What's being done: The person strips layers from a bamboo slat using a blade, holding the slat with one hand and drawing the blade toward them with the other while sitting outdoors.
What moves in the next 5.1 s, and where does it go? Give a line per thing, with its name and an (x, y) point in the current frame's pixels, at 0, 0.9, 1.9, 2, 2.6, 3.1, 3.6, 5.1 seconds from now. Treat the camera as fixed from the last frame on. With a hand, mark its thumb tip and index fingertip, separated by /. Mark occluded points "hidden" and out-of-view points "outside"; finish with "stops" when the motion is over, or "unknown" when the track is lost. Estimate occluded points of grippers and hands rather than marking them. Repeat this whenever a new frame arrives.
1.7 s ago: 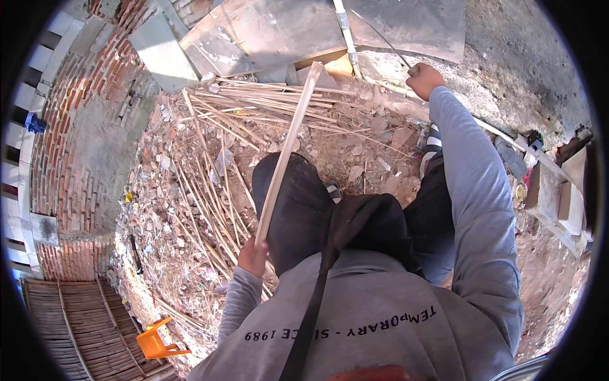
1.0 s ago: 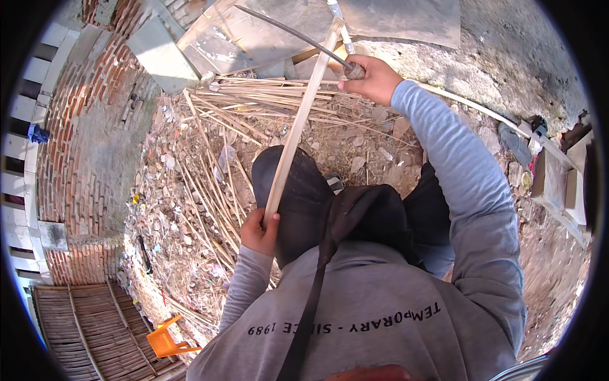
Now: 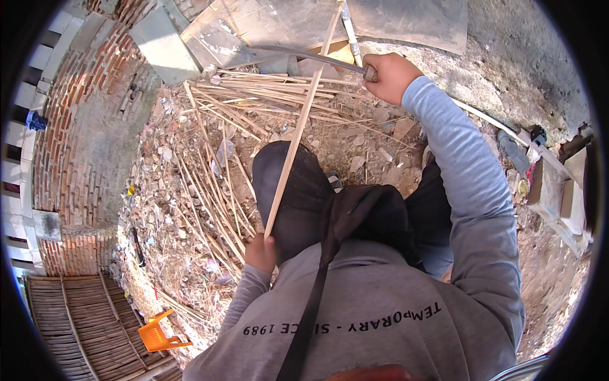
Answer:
long bamboo slat: (304, 116) (323, 129) (315, 125) (314, 122) (323, 125) (320, 119) (323, 117) (311, 116)
machete with wooden handle: (314, 57) (337, 76) (327, 74) (307, 98) (304, 139) (304, 109) (301, 128) (320, 89)
left hand: (271, 236)/(267, 241) (270, 226)/(267, 236) (265, 225)/(268, 237) (266, 225)/(268, 238) (274, 227)/(263, 234) (275, 226)/(266, 230) (273, 222)/(269, 227) (267, 217)/(273, 224)
right hand: (364, 83)/(366, 69) (368, 103)/(370, 93) (370, 97)/(369, 90) (362, 110)/(360, 102) (355, 130)/(351, 120) (358, 113)/(357, 102) (357, 115)/(350, 100) (361, 106)/(359, 96)

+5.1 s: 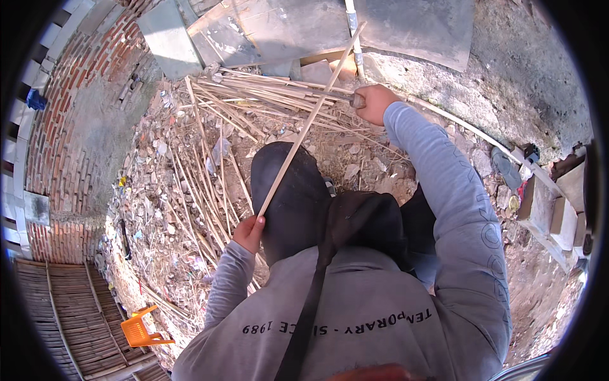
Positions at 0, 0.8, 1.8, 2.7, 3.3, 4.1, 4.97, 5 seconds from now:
machete with wooden handle: (322, 94) (288, 136) (305, 118) (304, 117) (285, 138) (296, 112) (294, 107) (291, 120)
right hand: (361, 114)/(359, 104) (347, 127)/(346, 117) (356, 124)/(355, 110) (350, 127)/(345, 116) (344, 127)/(336, 115) (352, 120)/(347, 109) (352, 117)/(347, 106) (348, 121)/(343, 110)

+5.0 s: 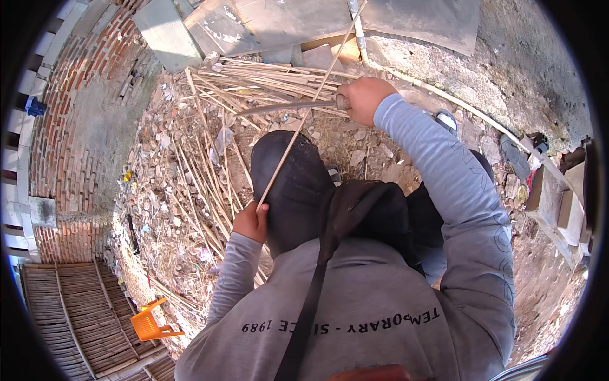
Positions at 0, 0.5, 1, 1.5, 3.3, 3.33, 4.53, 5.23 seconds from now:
long bamboo slat: (313, 102) (321, 107) (319, 103) (321, 107) (323, 118) (323, 118) (315, 110) (317, 109)
machete with wooden handle: (295, 106) (302, 101) (304, 86) (308, 85) (315, 95) (310, 99) (333, 70) (294, 139)
left hand: (266, 203)/(260, 212) (267, 204)/(258, 211) (266, 202)/(260, 211) (268, 204)/(259, 212) (266, 215)/(263, 229) (265, 216)/(262, 229) (264, 210)/(260, 219) (268, 216)/(260, 223)
right hand: (356, 106)/(350, 95) (361, 105)/(355, 93) (362, 100)/(359, 87) (365, 98)/(358, 84) (372, 108)/(370, 97) (370, 109)/(367, 98) (379, 87)/(374, 76) (355, 125)/(352, 115)

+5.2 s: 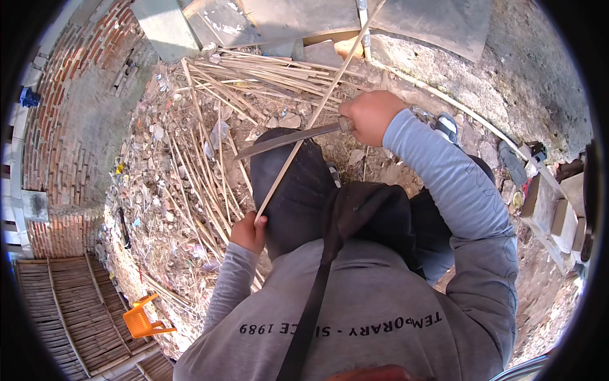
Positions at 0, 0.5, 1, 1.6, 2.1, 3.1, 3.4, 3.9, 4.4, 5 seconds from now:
long bamboo slat: (321, 107) (322, 112) (316, 105) (325, 110) (320, 108) (307, 122) (305, 127) (304, 131) (306, 126) (297, 121)
machete with wooden handle: (297, 136) (301, 114) (302, 112) (318, 84) (323, 74) (306, 121) (343, 70) (312, 99) (311, 94) (297, 86)
left hand: (266, 215)/(257, 222) (266, 211)/(257, 218) (265, 209)/(257, 215) (269, 209)/(258, 214) (264, 209)/(253, 216) (251, 224)/(245, 232) (243, 231)/(239, 237) (247, 227)/(239, 232) (248, 224)/(238, 230) (255, 219)/(241, 210)
right hand: (361, 125)/(358, 114) (366, 113)/(361, 105) (369, 111)/(364, 101) (373, 101)/(371, 89) (378, 94)/(374, 80) (368, 113)/(360, 101) (392, 86)/(390, 79) (373, 105)/(369, 94) (372, 104)/(370, 92) (346, 120)/(343, 100)

